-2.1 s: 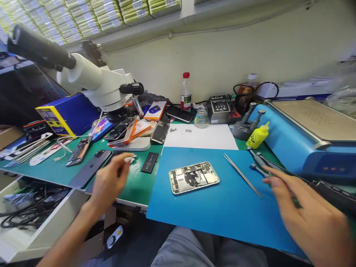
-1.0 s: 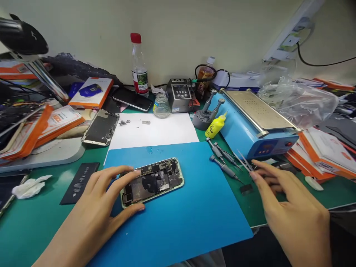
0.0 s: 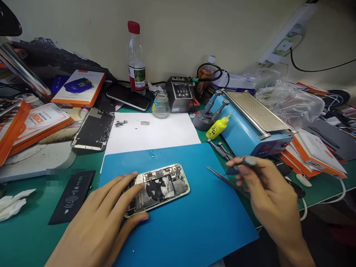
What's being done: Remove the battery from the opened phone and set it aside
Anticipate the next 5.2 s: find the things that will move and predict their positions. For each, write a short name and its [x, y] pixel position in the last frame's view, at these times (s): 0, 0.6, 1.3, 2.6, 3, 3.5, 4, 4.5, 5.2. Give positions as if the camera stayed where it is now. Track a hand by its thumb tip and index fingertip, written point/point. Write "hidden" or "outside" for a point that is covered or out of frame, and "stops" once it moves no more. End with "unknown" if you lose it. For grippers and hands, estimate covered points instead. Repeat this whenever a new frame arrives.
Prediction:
opened phone chassis: [157, 190] [156, 190] [157, 188] [159, 194] [159, 194] [159, 194] [170, 203] [171, 196] [166, 201]
gray precision screwdriver: [220, 151] [215, 145] [221, 167] [207, 175] [204, 180] [200, 180] [204, 183] [215, 183] [210, 176]
gray precision screwdriver: [241, 165] [225, 161] [225, 161] [225, 161] [225, 161] [225, 161] [225, 161] hidden hidden
left hand: [143, 215]/[143, 181] [143, 210]/[141, 181] [141, 208]/[142, 182] [145, 215]/[141, 181] [145, 214]/[140, 180] [145, 214]/[139, 179] [166, 212]/[167, 203] [186, 210]/[182, 202] [145, 178]/[144, 187]
right hand: [241, 164]/[235, 158] [217, 145]/[218, 148] [224, 170]/[217, 163] [197, 182]/[211, 158] [192, 187]/[206, 169] [200, 188]/[204, 167] [209, 191]/[211, 167] [215, 189]/[226, 161] [209, 175]/[206, 159]

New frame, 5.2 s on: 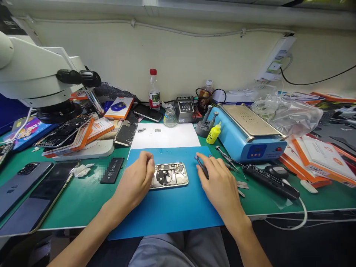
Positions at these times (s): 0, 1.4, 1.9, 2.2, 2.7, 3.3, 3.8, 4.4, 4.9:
gray precision screwdriver: [202, 167] [186, 157] [183, 158] [182, 159] [178, 161] [179, 157] [178, 158] [210, 170] [204, 161]
left hand: [154, 159]/[153, 166] [168, 163]/[167, 165] [165, 160]/[156, 170] [165, 161]/[157, 169] [164, 161]/[163, 161] [167, 164]/[165, 165] [168, 165]/[167, 166] [168, 167]/[168, 169] [167, 167]/[166, 170]
right hand: [199, 165]/[198, 154] [179, 160]/[189, 141] [175, 163]/[184, 144] [176, 164]/[183, 144] [172, 167]/[175, 148] [175, 164]/[177, 146] [175, 163]/[175, 145] [217, 161]/[214, 154] [198, 157]/[202, 159]

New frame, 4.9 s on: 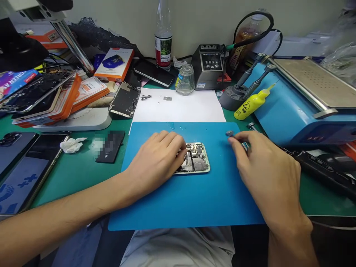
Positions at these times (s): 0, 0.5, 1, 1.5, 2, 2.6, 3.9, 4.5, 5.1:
gray precision screwdriver: [236, 143] [217, 142] [211, 143] [210, 145] [207, 142] [219, 143] [207, 153] [218, 146] [225, 145]
left hand: [184, 148]/[182, 153] [184, 146]/[182, 149] [183, 146]/[181, 148] [183, 144]/[183, 146] [186, 148]/[185, 148] [188, 155]/[188, 153] [186, 146]/[183, 150] [190, 156]/[189, 153] [189, 151]/[188, 149]
right hand: [231, 138]/[235, 140] [212, 140]/[222, 116] [205, 143]/[212, 119] [201, 152]/[204, 123] [203, 148]/[202, 120] [203, 147]/[226, 115] [198, 161]/[198, 139] [201, 151]/[222, 121] [210, 148]/[231, 119]

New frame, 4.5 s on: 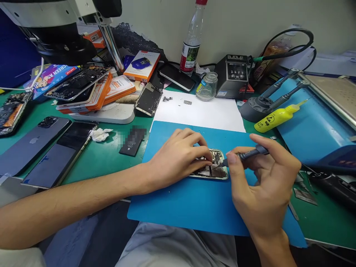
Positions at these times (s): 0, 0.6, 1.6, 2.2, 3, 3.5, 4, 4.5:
gray precision screwdriver: [243, 156] [249, 156] [245, 157] [250, 153] [249, 154] [243, 154] [244, 155] [251, 152]
left hand: [210, 162]/[208, 159] [211, 157]/[208, 155] [213, 154]/[204, 157] [212, 163]/[213, 160] [212, 154]/[208, 158] [212, 155]/[207, 157] [211, 157]/[206, 158] [212, 163]/[212, 161]
right hand: [225, 158]/[254, 132] [235, 156]/[262, 132] [229, 165]/[242, 139] [235, 156]/[267, 129] [235, 155]/[264, 131] [223, 159]/[249, 134] [237, 160]/[250, 132] [245, 153]/[266, 128]

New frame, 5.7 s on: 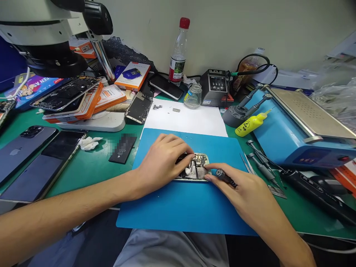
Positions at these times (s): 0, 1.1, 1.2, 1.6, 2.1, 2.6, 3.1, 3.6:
gray precision screwdriver: [225, 177] [224, 161] [223, 158] [232, 129] [200, 111] stops
small metal cover plate: [202, 172] [203, 157] [202, 157] [210, 131] [192, 110] [194, 111] [198, 111] [198, 111]
left hand: [193, 155]/[191, 157] [193, 157]/[190, 158] [194, 157]/[191, 158] [196, 153]/[193, 155] [187, 135]/[186, 137] [195, 107]/[190, 106] [195, 113]/[191, 111] [195, 112]/[191, 110]
right hand: [209, 173]/[205, 168] [209, 155]/[204, 152] [207, 155]/[205, 154] [214, 125]/[215, 132] [192, 113]/[195, 111] [195, 114]/[199, 111] stops

